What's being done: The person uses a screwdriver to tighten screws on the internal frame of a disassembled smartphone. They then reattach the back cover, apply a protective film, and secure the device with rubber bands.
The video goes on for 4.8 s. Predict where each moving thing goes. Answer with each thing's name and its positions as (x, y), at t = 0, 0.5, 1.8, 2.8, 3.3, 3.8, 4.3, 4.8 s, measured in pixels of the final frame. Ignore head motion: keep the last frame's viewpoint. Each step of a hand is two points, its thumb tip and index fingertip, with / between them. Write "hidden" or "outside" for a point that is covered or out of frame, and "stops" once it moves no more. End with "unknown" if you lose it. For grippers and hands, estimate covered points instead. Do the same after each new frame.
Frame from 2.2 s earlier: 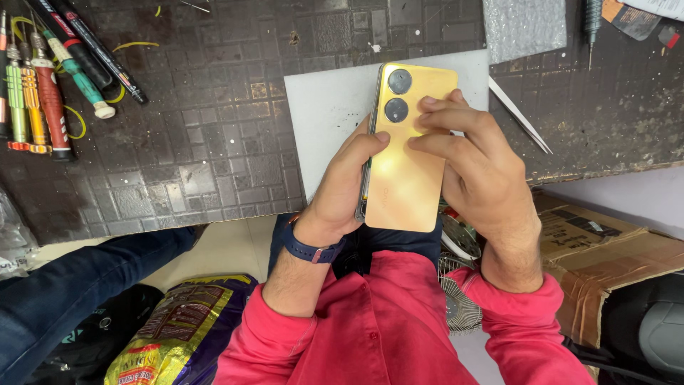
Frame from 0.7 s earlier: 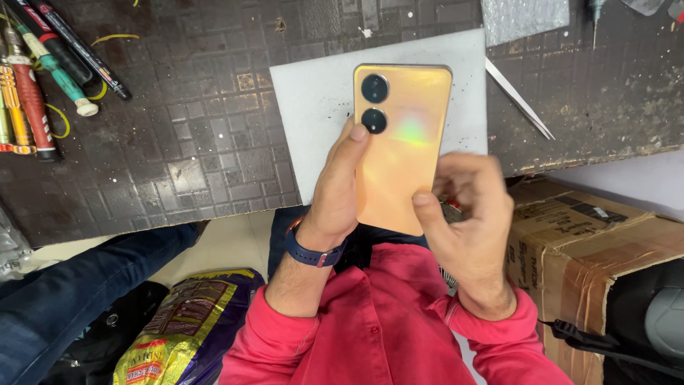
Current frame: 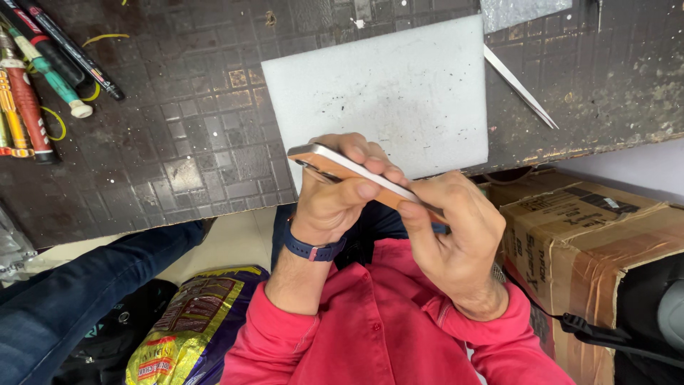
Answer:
gold-backed smartphone: (369, 184) (363, 185) (352, 150) (383, 192) (346, 267) (361, 283) (338, 344) (308, 338)
white foam pad: (378, 105) (378, 105) (378, 105) (378, 105) (378, 105) (377, 108) (375, 111) (369, 119)
red-handled screwdriver: (28, 109) (28, 109) (28, 109) (28, 109) (28, 109) (28, 109) (28, 109) (29, 177)
left hand: (371, 187)/(359, 164) (347, 189)/(336, 162) (334, 154)/(362, 94) (401, 190)/(436, 162) (368, 266)/(409, 233) (379, 299)/(414, 235) (357, 371)/(412, 308) (333, 362)/(382, 310)
right hand: (401, 195)/(415, 188) (426, 207)/(422, 187) (379, 201)/(369, 176) (427, 233)/(405, 192) (421, 162)/(415, 164) unknown

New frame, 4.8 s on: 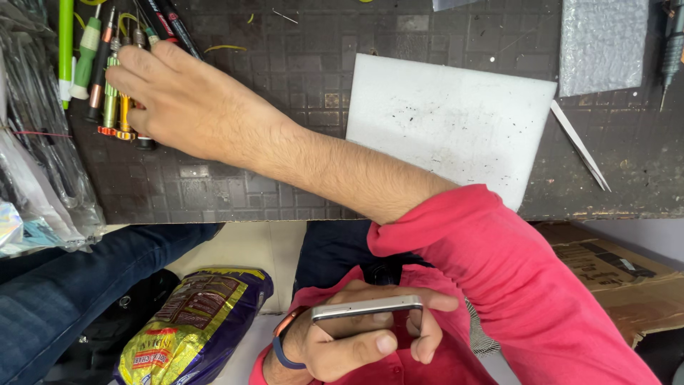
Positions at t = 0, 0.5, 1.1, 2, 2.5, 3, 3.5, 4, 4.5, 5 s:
gold-backed smartphone: (368, 317) (359, 307) (366, 263) (395, 260) (357, 233) (410, 248) (399, 257) (396, 231) (422, 257) (399, 236)
yellow rubber band: hidden hidden (379, 194) (415, 235) (350, 243) (407, 220) (342, 214) (407, 267) (396, 244) (376, 229)
white foam pad: (447, 133) (435, 125) stops
red-handled screwdriver: (143, 134) (162, 92) stops
left hand: (392, 340)/(439, 302) (383, 317)/(425, 263) (291, 252)/(406, 225) (345, 268)/(395, 202) (280, 231)/(326, 155) (384, 226)/(367, 161) (404, 250)/(440, 212) (400, 218)/(395, 170) (433, 252)/(419, 227) (385, 214)/(399, 214)
right hand: (164, 114)/(168, 106) (127, 55)/(132, 59) (391, 174)/(368, 195) (446, 233)/(410, 242) (380, 320)/(376, 307) (415, 301)/(441, 306) (445, 303)/(445, 273) (406, 313)/(424, 326) (473, 297)/(503, 316) (435, 305)/(450, 292)

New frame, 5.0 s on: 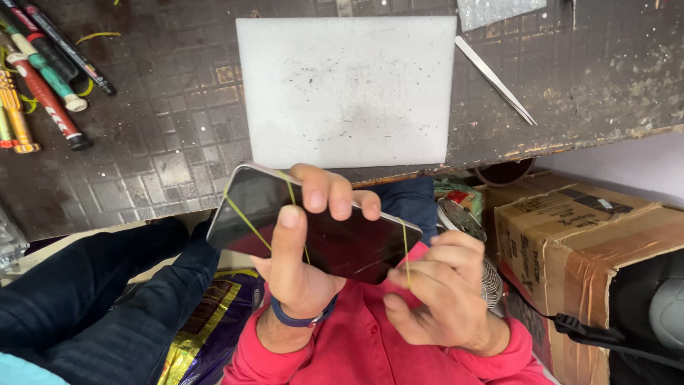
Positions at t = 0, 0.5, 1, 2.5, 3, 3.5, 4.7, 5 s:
gold-backed smartphone: (315, 227) (311, 217) (298, 217) (370, 234) (304, 272) (280, 309) (228, 290) (242, 273)
yellow rubber band: (299, 222) (294, 212) (282, 216) (362, 225) (295, 266) (223, 267) (220, 288) (243, 271)
left hand: (295, 206)/(314, 203) (288, 198)/(305, 188) (266, 203)/(285, 193) (347, 228)/(353, 203) (236, 286)/(321, 197) (244, 301)/(250, 266) (184, 316)/(201, 243) (151, 274)/(230, 216)
right hand: (387, 288)/(397, 273) (416, 286)/(405, 263) (414, 280)/(423, 262) (400, 268)/(386, 245) (389, 229)/(384, 244) (93, 91)/(95, 71) outside unknown

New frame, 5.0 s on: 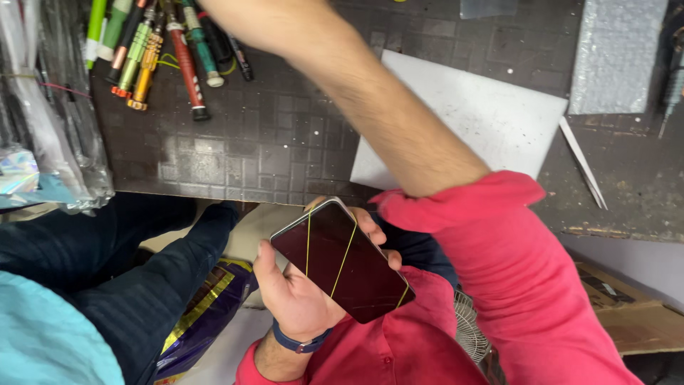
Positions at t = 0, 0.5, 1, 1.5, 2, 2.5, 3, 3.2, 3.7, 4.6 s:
gold-backed smartphone: (342, 262) (397, 274) (409, 273) (423, 286) (425, 282) (395, 263) (414, 286) (417, 273) (422, 286) (424, 273)
yellow rubber band: (343, 261) (396, 275) (402, 281) (424, 286) (426, 284) (392, 255) (413, 271) (417, 271) (421, 299) (419, 260)
yellow rubber band: hidden (368, 222) (403, 232) (443, 253) (432, 239) (423, 265) (411, 291) (405, 245) (442, 321) (417, 312)
left hand: (258, 242)/(342, 208) (340, 225)/(409, 209) (367, 224)/(422, 217) (377, 233)/(450, 248) (377, 232)/(451, 243) (330, 207)/(411, 203) (385, 228)/(409, 217) (451, 283)/(415, 208) (397, 225)/(444, 225) (392, 259)/(462, 230)

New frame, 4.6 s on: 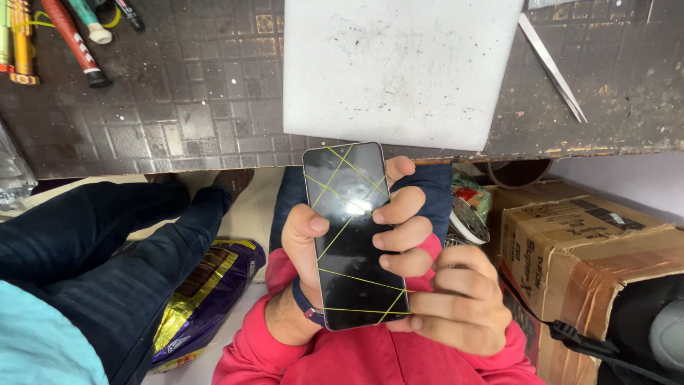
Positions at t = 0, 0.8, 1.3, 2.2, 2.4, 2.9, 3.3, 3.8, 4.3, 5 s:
gold-backed smartphone: (355, 235) (345, 232) (527, 217) hidden hidden hidden hidden hidden hidden hidden
yellow rubber band: (358, 278) (327, 215) hidden hidden hidden hidden hidden hidden hidden hidden
silver tweezers: (553, 67) (553, 67) (553, 67) (553, 67) (553, 67) (553, 67) (555, 93) (638, 29) stops
left hand: (317, 223)/(397, 180) (356, 261)/(381, 154) (401, 249)/(377, 164) (399, 116)/(387, 97) (399, 115)/(387, 98) (398, 111)/(387, 94) (396, 105)/(388, 88) (395, 105)/(385, 90) (386, 123)/(381, 115) (212, 132)/(212, 129)
right hand: (384, 321)/(410, 314) (382, 315)/(421, 254) (527, 276)/(543, 237) unknown

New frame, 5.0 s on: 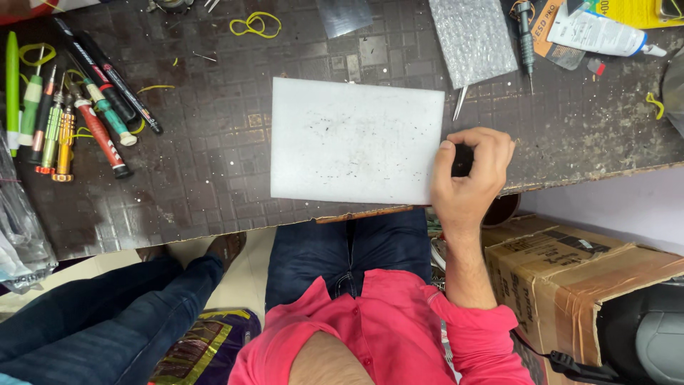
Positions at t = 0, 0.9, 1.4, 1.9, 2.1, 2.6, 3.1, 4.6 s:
white foam pad: (356, 141) (356, 141) (365, 131) (365, 130) (354, 141) stops
phone display panel with flex cable: hidden (243, 154) (243, 154) (322, 160) (320, 175) (355, 169) (358, 170) (369, 171)
left hand: (207, 207)/(206, 205) (176, 189)/(166, 170) (330, 222)/(311, 199) (320, 191)/(298, 130) (315, 198)/(296, 143) (357, 177)/(346, 144) (357, 176)/(343, 147) (360, 176)/(349, 147)
right hand: (449, 145)/(455, 142) (447, 146)/(452, 143) (444, 147)/(450, 138) (423, 149)/(436, 130) (417, 149)/(429, 136) (427, 144)/(429, 135) (417, 144)/(422, 138) (427, 141)/(424, 143)

